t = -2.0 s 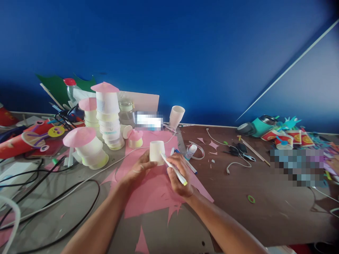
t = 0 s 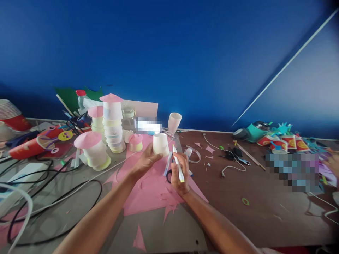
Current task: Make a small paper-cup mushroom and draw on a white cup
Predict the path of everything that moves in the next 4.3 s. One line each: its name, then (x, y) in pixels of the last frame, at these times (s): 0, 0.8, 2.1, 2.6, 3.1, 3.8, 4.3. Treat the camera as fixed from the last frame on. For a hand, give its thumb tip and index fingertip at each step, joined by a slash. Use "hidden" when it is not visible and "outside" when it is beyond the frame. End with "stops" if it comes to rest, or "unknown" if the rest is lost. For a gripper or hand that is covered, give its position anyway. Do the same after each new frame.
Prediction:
small white paper cup with trimmed rim: (160, 145) (156, 147) (158, 154) stops
white marker with yellow end: (179, 164) (178, 166) (173, 172) stops
left hand: (162, 154)/(161, 145) (158, 153)/(158, 148) (161, 163)/(162, 155) stops
right hand: (174, 165)/(172, 154) (173, 166)/(170, 156) (167, 166)/(163, 162) stops

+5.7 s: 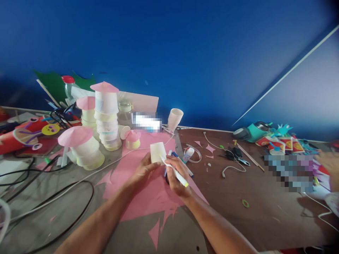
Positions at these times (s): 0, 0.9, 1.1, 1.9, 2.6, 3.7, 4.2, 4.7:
white marker with yellow end: (176, 173) (178, 172) (179, 171) (178, 165) (177, 171) (176, 170) (175, 170) (179, 169)
right hand: (169, 166)/(164, 164) (171, 166)/(166, 163) (172, 164)/(168, 161) (173, 163)/(170, 153) (171, 167)/(166, 159) (169, 165)/(166, 160) (169, 165)/(166, 161) (173, 164)/(168, 157)

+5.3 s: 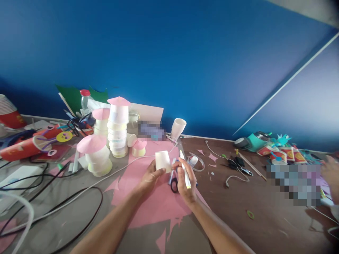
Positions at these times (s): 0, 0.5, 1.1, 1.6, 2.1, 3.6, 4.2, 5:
white marker with yellow end: (185, 171) (171, 141) (160, 142) (178, 141) (192, 171) (188, 182) stops
left hand: (167, 168)/(166, 160) (163, 165)/(163, 159) (160, 163)/(160, 157) (162, 164)/(161, 159) (165, 168)/(165, 160) (172, 170)/(169, 158) stops
right hand: (181, 169)/(178, 160) (168, 140)/(165, 132) (162, 140)/(156, 136) (175, 137)/(175, 131) (196, 171)/(182, 161) (181, 176)/(176, 171) stops

